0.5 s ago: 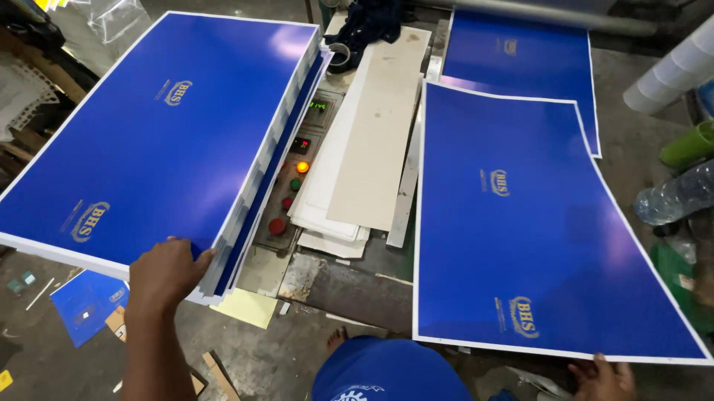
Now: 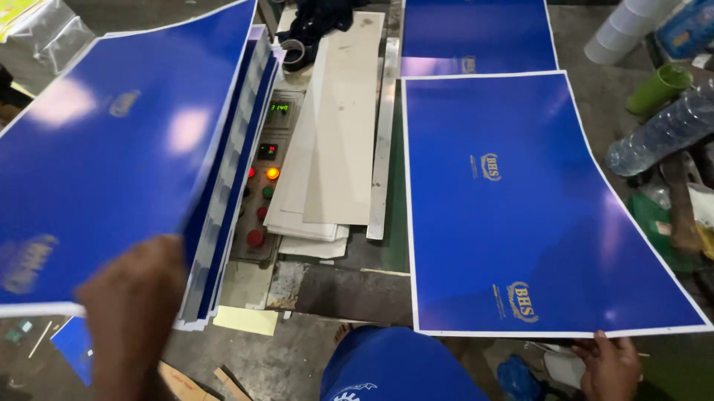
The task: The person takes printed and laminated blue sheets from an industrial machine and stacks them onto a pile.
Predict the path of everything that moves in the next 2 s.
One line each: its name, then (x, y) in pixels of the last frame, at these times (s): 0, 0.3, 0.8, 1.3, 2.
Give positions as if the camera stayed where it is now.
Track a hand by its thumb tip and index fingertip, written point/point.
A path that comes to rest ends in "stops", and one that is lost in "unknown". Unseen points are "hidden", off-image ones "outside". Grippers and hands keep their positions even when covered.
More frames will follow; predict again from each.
blue laminated BHS sheet: (511, 203) (508, 190) (494, 147) (536, 89) (536, 89)
blue laminated BHS sheet: (106, 158) (187, 174) (184, 170) (285, 187) (452, 163)
left hand: (164, 246)/(160, 264) (278, 247)/(270, 256) (292, 253)/(291, 244) (427, 243)/(424, 232) (222, 241)/(200, 233)
right hand: (598, 331)/(602, 322) (573, 319)/(575, 308) (536, 252)/(537, 246) (421, 282)/(421, 259) (531, 265)/(536, 256)

